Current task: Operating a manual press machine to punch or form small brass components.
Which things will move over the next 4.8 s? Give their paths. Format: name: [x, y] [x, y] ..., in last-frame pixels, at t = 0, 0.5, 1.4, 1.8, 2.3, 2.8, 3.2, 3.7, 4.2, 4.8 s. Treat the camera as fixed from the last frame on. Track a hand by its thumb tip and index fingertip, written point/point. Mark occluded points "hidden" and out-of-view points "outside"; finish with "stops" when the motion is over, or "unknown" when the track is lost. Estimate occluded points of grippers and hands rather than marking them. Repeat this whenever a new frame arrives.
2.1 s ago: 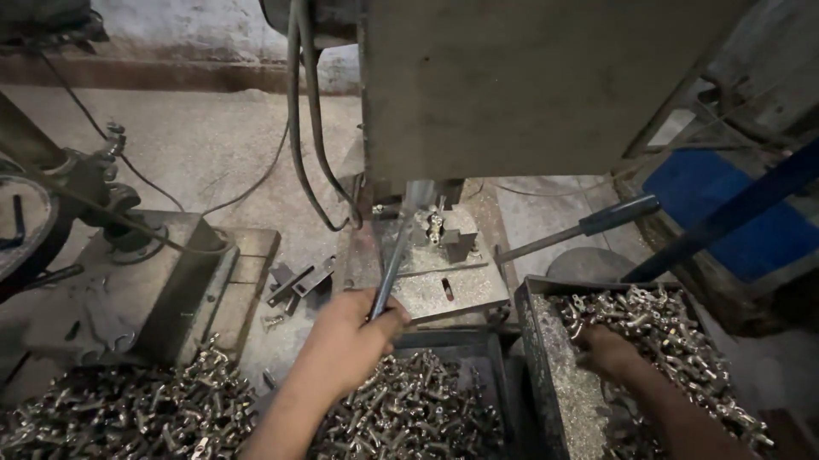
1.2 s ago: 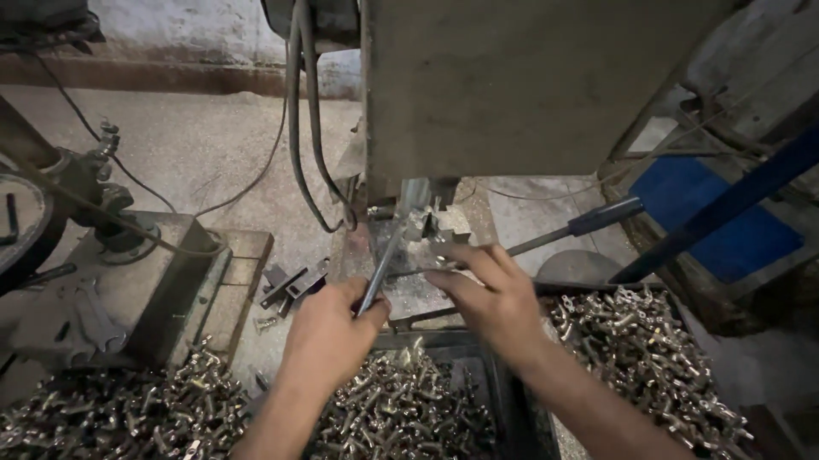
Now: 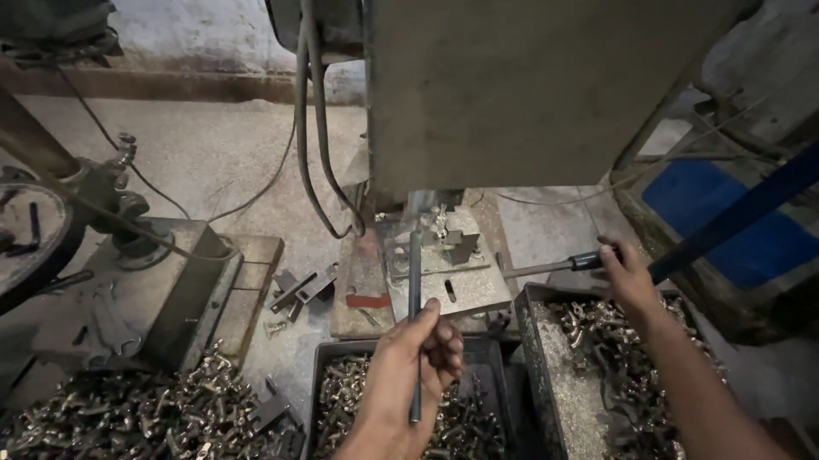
steel clamp lever rod: [415, 313] [414, 300] [388, 276] [389, 278] [418, 319] [413, 316] [414, 316] [383, 274] [382, 272] [391, 280]
press handle with dark grip: [569, 264] [577, 235] [577, 235] [577, 235] [573, 237] [569, 263] [576, 261] [576, 234] stops
small brass component: hidden hidden [629, 230] [440, 245] [439, 233] [439, 233] [439, 233] hidden hidden hidden
small brass component: hidden hidden hidden hidden hidden hidden hidden hidden [570, 321] [435, 235]
left hand: [428, 311]/[442, 333] [439, 322]/[447, 342] [396, 310]/[396, 312] [398, 313]/[400, 314] [433, 310]/[437, 348] [426, 309]/[429, 345] [431, 311]/[433, 344] [387, 312]/[382, 309] [387, 309]/[384, 310] [405, 320]/[409, 326]
right hand: [604, 250]/[601, 241] [645, 269]/[645, 263] [623, 242]/[634, 233] [444, 267]/[447, 248] [602, 205]/[616, 183] [598, 251]/[590, 242] [619, 243]/[632, 227] [577, 383]/[569, 365] [565, 341]/[564, 334] [440, 262]/[468, 264]

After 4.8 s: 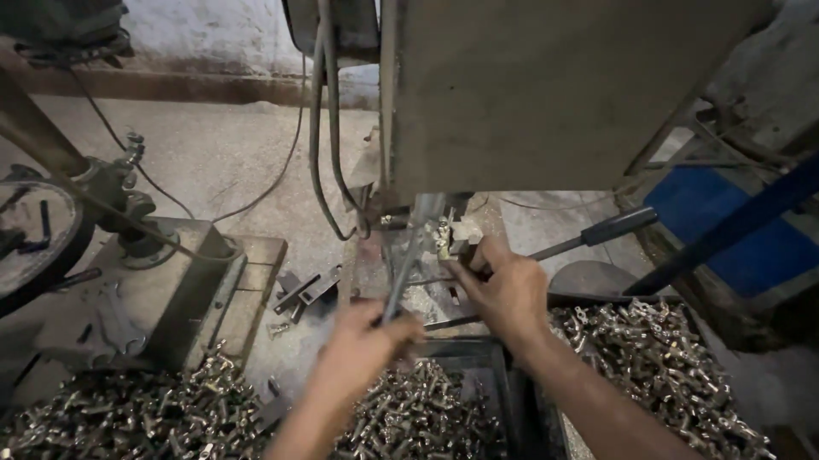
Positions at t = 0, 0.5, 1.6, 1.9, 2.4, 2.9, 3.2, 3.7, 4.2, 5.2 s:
steel clamp lever rod: [399, 284] [427, 320] [405, 286] [388, 280] [394, 278] [423, 325] [424, 324] [420, 320] [416, 310] [395, 278]
press handle with dark grip: [580, 240] [584, 256] [581, 243] [581, 243] [581, 243] [581, 243] [584, 259] [577, 268] [585, 241] [585, 241]
left hand: [414, 324]/[417, 330] [443, 313]/[442, 355] [417, 328]/[424, 323] [395, 316]/[403, 312] [400, 314]/[400, 315] [441, 318]/[454, 343] [439, 313]/[446, 337] [438, 310]/[445, 333] [439, 334]/[445, 355] [404, 314]/[410, 322]
right hand: [448, 267]/[477, 269] [615, 237]/[618, 227] [584, 408]/[579, 392] [575, 390]/[581, 380] [450, 285]/[459, 273] [583, 211]/[614, 188] [618, 238]/[621, 228] [604, 255]/[604, 243] [593, 350]/[592, 341] [469, 297]/[464, 282]

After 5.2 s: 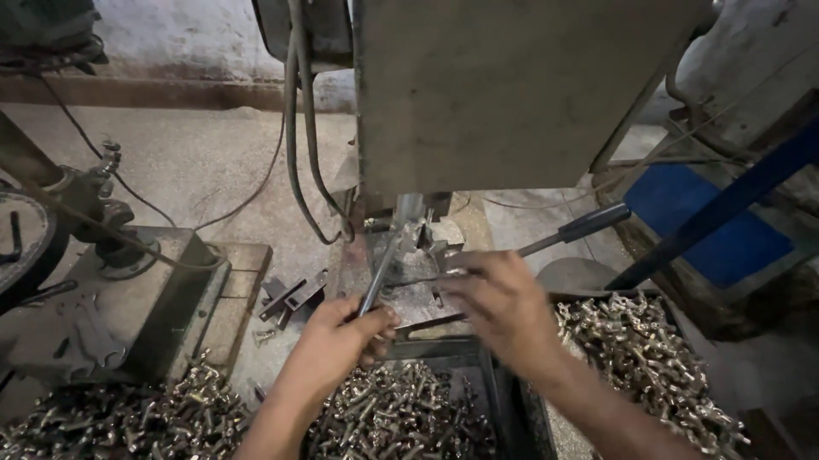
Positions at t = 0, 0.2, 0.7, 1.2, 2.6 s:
steel clamp lever rod: [376, 281] [376, 285] [405, 320] [404, 320] [378, 286]
press handle with dark grip: [559, 236] [559, 236] [558, 251] [557, 270] [561, 240]
small brass component: [438, 259] [423, 241] [429, 235] [429, 235] hidden
left hand: [386, 317]/[392, 325] [387, 320]/[393, 328] [420, 314]/[424, 346] [419, 311]/[423, 343] [385, 322]/[395, 331]
right hand: [449, 297]/[442, 283] [428, 275]/[433, 264] [599, 229]/[603, 215] [590, 256]/[588, 248] [545, 309]/[547, 302]

